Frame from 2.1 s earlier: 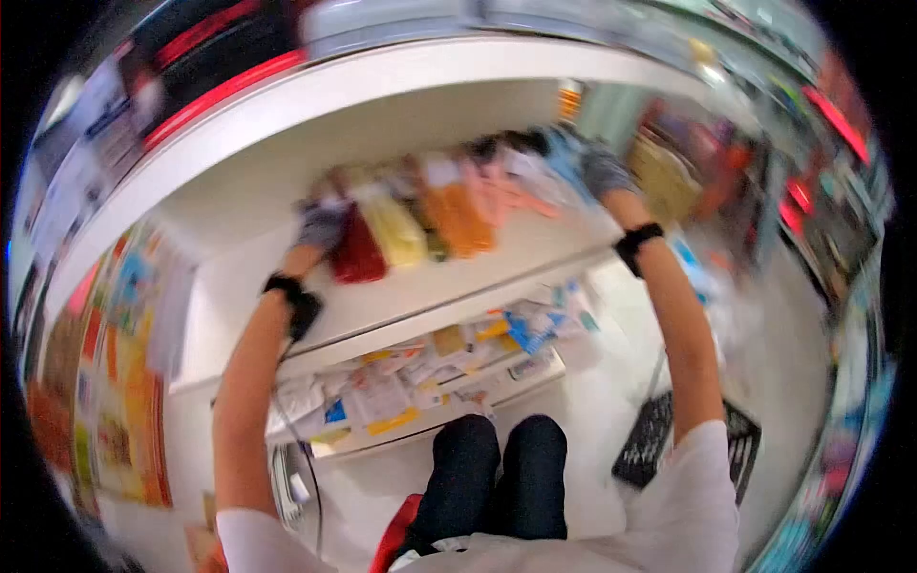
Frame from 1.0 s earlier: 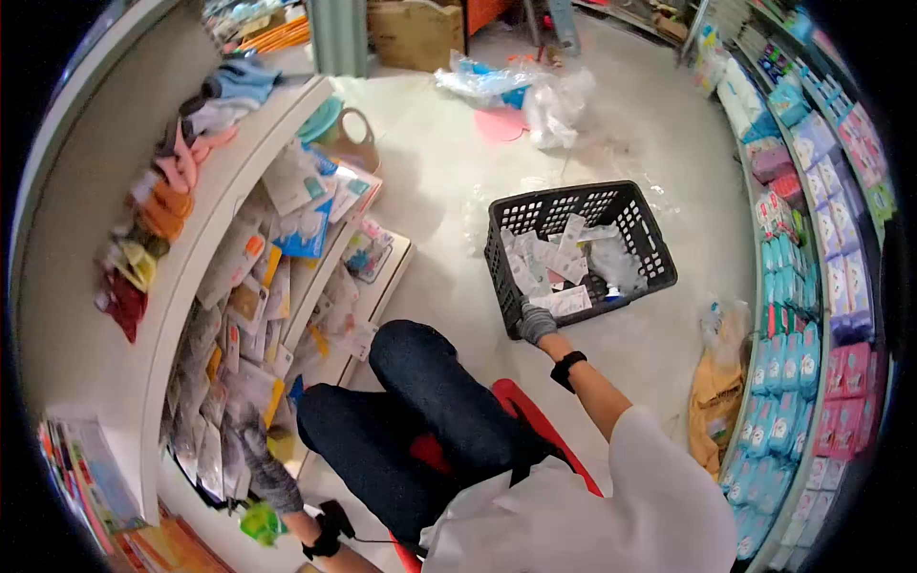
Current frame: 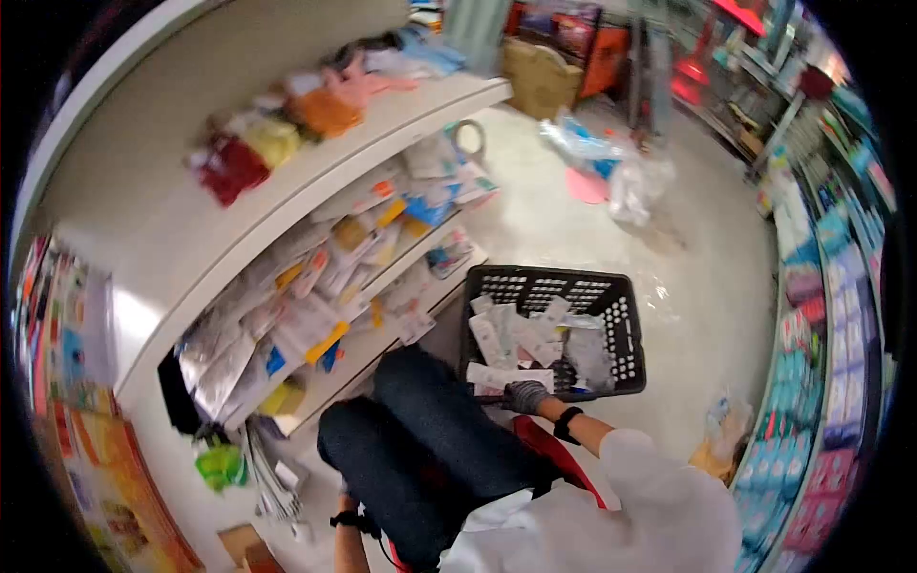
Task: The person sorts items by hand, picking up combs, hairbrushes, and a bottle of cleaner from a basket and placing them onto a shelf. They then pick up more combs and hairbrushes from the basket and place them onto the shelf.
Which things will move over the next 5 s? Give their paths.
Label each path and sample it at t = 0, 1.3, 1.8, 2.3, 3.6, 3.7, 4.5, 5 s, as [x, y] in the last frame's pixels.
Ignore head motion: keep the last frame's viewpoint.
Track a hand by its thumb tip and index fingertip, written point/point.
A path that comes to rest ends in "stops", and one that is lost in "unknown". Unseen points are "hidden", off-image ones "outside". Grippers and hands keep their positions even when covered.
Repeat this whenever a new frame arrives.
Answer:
black plastic basket: [553, 334] [536, 337] stops
packaged green comb: hidden hidden hidden hidden [284, 455] [276, 453] [309, 452] [326, 469]
packaged pink comb: [509, 378] [509, 378] [509, 378] [509, 378] hidden hidden [425, 416] [364, 443]
left hand: [355, 481]/[360, 476] [315, 489]/[322, 485] [284, 458]/[287, 450] [302, 426]/[303, 419] [264, 460]/[303, 441] [258, 461]/[301, 438] [285, 448]/[328, 429] [317, 466]/[327, 448]
right hand: [503, 404]/[513, 394] [460, 396]/[469, 385] [484, 367]/[477, 361] [497, 334]/[489, 324] [471, 363]/[477, 352] [477, 354]/[484, 349] [455, 444]/[431, 423] [398, 467]/[377, 450]

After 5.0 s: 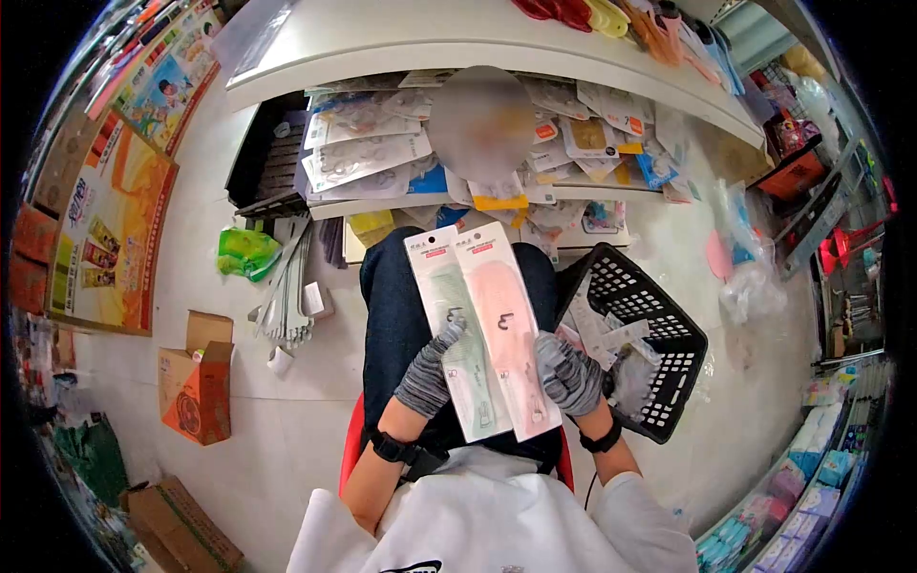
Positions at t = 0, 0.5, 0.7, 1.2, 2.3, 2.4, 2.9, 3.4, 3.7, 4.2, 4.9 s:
packaged green comb: [456, 332] [455, 341] [477, 335] [468, 333] [423, 308] [376, 308] [308, 358] [327, 365] [347, 357] [387, 328] [392, 329]
packaged pink comb: [507, 329] [525, 331] [519, 338] [503, 332] [471, 299] [429, 292] [347, 332] [370, 352] [396, 354] [435, 323] hidden
packaged pink comb: hidden hidden hidden hidden [621, 345] [603, 356] [494, 367] [485, 395] [485, 379] [485, 346] [431, 309]
left hand: [455, 324]/[466, 311] [455, 327]/[465, 322] [480, 329]/[486, 324] [467, 331]/[467, 325] [427, 305]/[428, 285] [374, 306]/[380, 281] [287, 356]/[303, 318] [316, 366]/[325, 328] [343, 360]/[357, 330] [379, 323]/[391, 305] [379, 311]/[404, 302]
right hand: [541, 375]/[535, 346] [547, 364]/[548, 340] [536, 364]/[533, 347] [586, 311]/[604, 301] [624, 338]/[626, 324] [601, 360]/[601, 341] [476, 422]/[453, 368] [523, 394]/[506, 348] [529, 377]/[527, 352] [483, 315]/[456, 270] [516, 366]/[509, 338]

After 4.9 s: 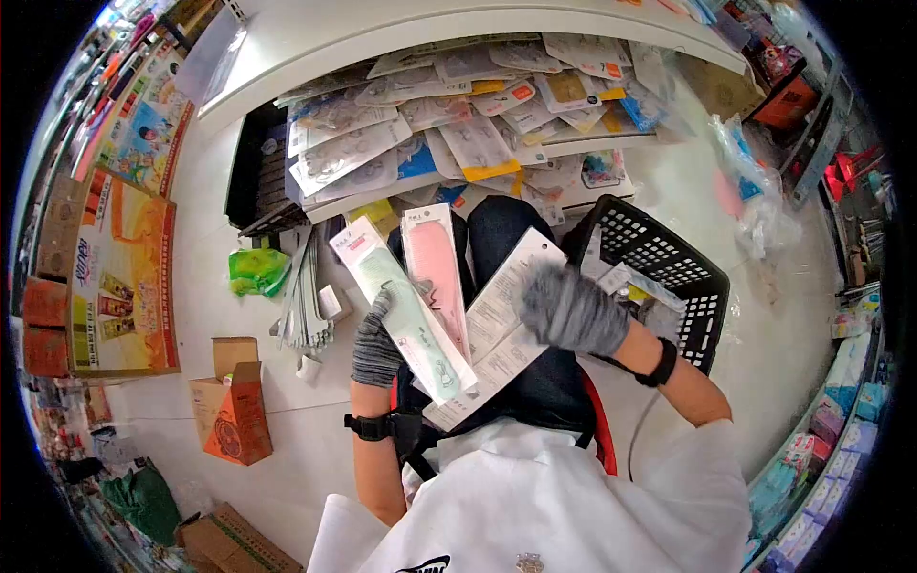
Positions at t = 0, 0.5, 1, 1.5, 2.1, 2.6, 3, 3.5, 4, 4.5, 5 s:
packaged green comb: [403, 309] [353, 314] [347, 316] [386, 307] [412, 311] [368, 318] [333, 330] [370, 317] [395, 303] [417, 316] [395, 314]
packaged pink comb: [437, 284] [383, 285] [378, 284] hidden hidden hidden hidden hidden hidden hidden hidden
packaged blue comb: [502, 358] [521, 342] stops
packaged pink comb: hidden hidden [512, 309] [431, 298] [433, 313] [381, 292] [340, 277] [390, 270] hidden hidden hidden
packaged pink comb: hidden [487, 311] [487, 311] [487, 311] [487, 311] [482, 325] [505, 286] [530, 307] [443, 301] [440, 288] [411, 282]
left hand: [386, 294]/[411, 281] [327, 302]/[343, 282] [326, 311]/[348, 286] [369, 301]/[380, 286] [393, 300]/[403, 292] [343, 310]/[348, 292] [304, 321]/[316, 299] [339, 304]/[352, 289] [384, 317]/[390, 299] [392, 303]/[403, 294] [371, 309]/[374, 295]
right hand: [531, 327]/[518, 299] [561, 300]/[546, 293] [557, 229]/[540, 216] [423, 257]/[406, 240] [413, 247]/[401, 231] [507, 279]/[496, 271] [529, 240]/[518, 230] [527, 228]/[513, 224] [434, 242]/[429, 238] [451, 208]/[445, 198] [538, 271]/[516, 263]

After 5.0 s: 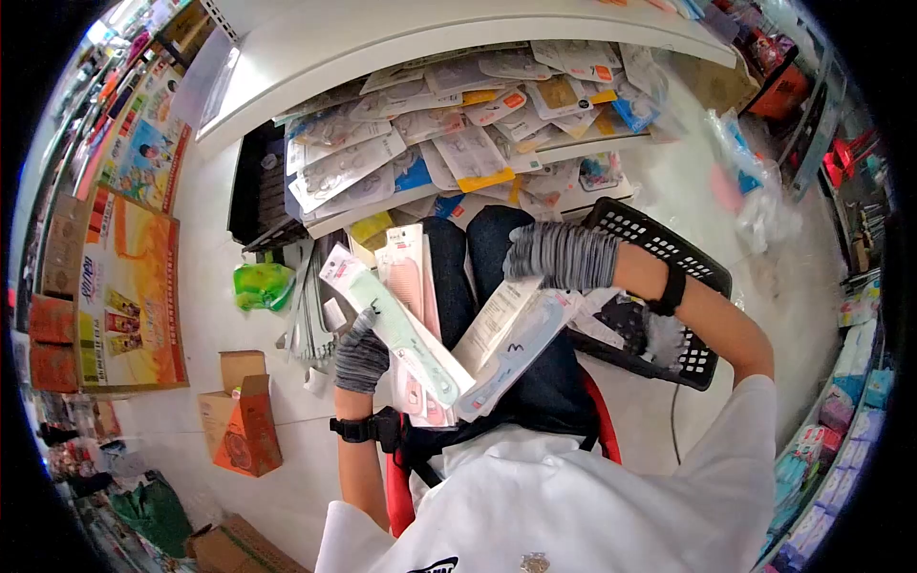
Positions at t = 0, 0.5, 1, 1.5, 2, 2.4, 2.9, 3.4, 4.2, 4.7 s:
packaged green comb: [396, 325] [352, 340] [393, 324] hidden hidden hidden hidden hidden hidden hidden
packaged pink comb: [408, 294] [357, 297] [402, 291] [413, 315] [404, 298] [383, 303] [356, 292] [373, 297] [403, 307] [394, 309]
packaged green comb: [494, 324] [440, 297] [452, 291] [392, 326] [388, 324] [373, 336] [364, 330] [373, 332] [407, 340] [405, 348]
packaged wide pink comb: hidden hidden hidden hidden hidden hidden [510, 194] [604, 318] [487, 308] [464, 327]
left hand: [372, 321]/[375, 308] [319, 323]/[338, 309] [367, 314]/[378, 301] [386, 313]/[395, 305] [380, 313]/[391, 304] [364, 325]/[374, 312] [350, 315]/[362, 297] [361, 318]/[377, 304] [388, 319]/[410, 308] [383, 328]/[411, 319]
right hand: [534, 278]/[511, 271] [441, 211]/[439, 205] [429, 198]/[438, 197] [379, 241]/[391, 229] [521, 253]/[512, 221] [463, 252]/[456, 241] [639, 295]/[626, 259] [642, 206]/[636, 194] [474, 210]/[459, 197] [458, 212]/[433, 206]

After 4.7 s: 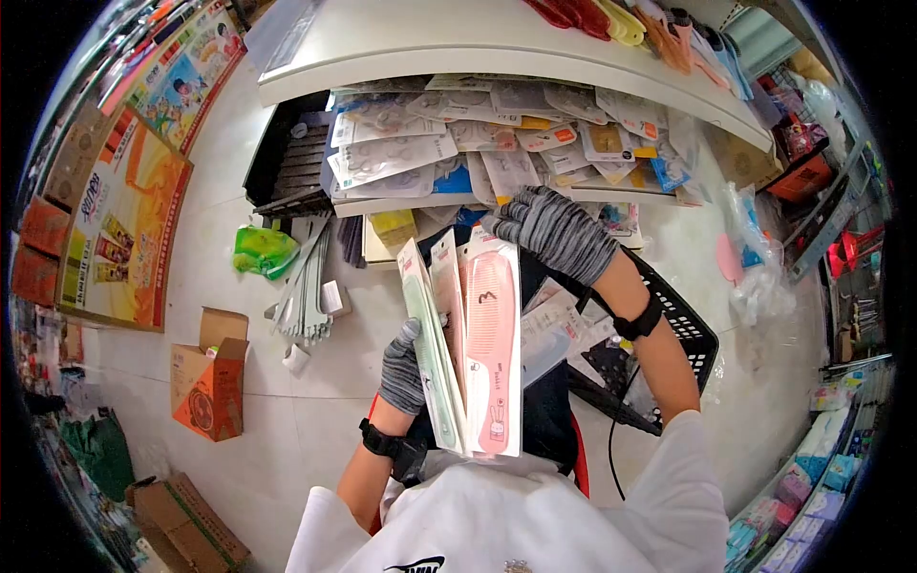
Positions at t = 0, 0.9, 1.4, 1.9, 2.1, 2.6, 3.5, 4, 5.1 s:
packaged pink comb: [449, 308] [447, 338] [456, 355] [453, 339] hidden hidden hidden hidden hidden
packaged green comb: [431, 347] [418, 355] [423, 362] [428, 351] [431, 351] [401, 335] [407, 330] [413, 322] [425, 330]
packaged wide pink comb: [493, 338] [493, 350] [496, 362] [496, 350] [468, 346] [424, 323] [431, 316] hidden hidden
packaged pink comb: hidden hidden hidden hidden hidden hidden [586, 206] [502, 279] [445, 298]
left hand: [411, 323]/[438, 320] [400, 333]/[426, 333] [420, 347]/[435, 341] [415, 331]/[434, 331] [415, 330]/[438, 332] [387, 314]/[407, 305] [391, 313]/[406, 301] [386, 295]/[418, 280] [407, 320]/[425, 304]
right hand: [512, 230]/[489, 219] [512, 248]/[482, 245] [507, 262]/[497, 260] [510, 251]/[492, 242] [487, 250]/[473, 241] [562, 266]/[571, 259] [679, 211]/[670, 204] [572, 354]/[580, 332] [491, 409]/[476, 377]

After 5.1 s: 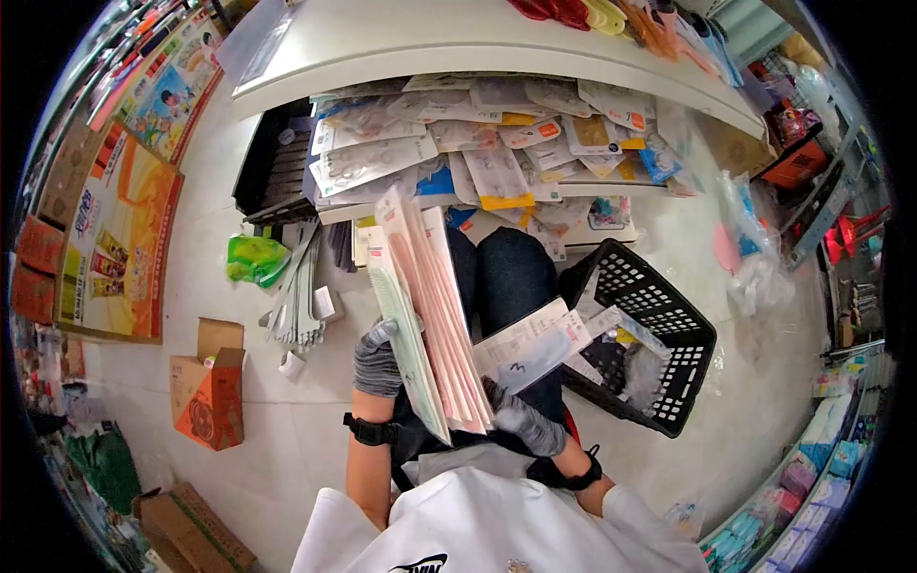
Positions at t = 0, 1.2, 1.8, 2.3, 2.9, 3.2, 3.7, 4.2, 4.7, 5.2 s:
packaged green comb: [408, 337] [373, 344] [379, 336] [383, 329] outside outside [287, 32] [279, 68] [288, 29] outside
packaged pink comb: [427, 304] [597, 224] [593, 252] [614, 206] [604, 269] [600, 260] [586, 250] [577, 269] [566, 267] [560, 226]
left hand: [388, 328]/[407, 310] [352, 335]/[408, 297] [365, 313]/[414, 302] [364, 293]/[401, 276] outside outside [314, 0]/outside [307, 8]/[303, 4] [307, 8]/[295, 3] [447, 29]/outside
right hand: [476, 414]/[463, 381] [530, 274]/[538, 254] [531, 281]/[551, 254] [569, 263]/[581, 233] [591, 317]/[568, 275] [573, 311]/[580, 275] [570, 295]/[563, 261] [552, 325]/[558, 277] [550, 321]/[548, 279] [571, 256]/[509, 248]

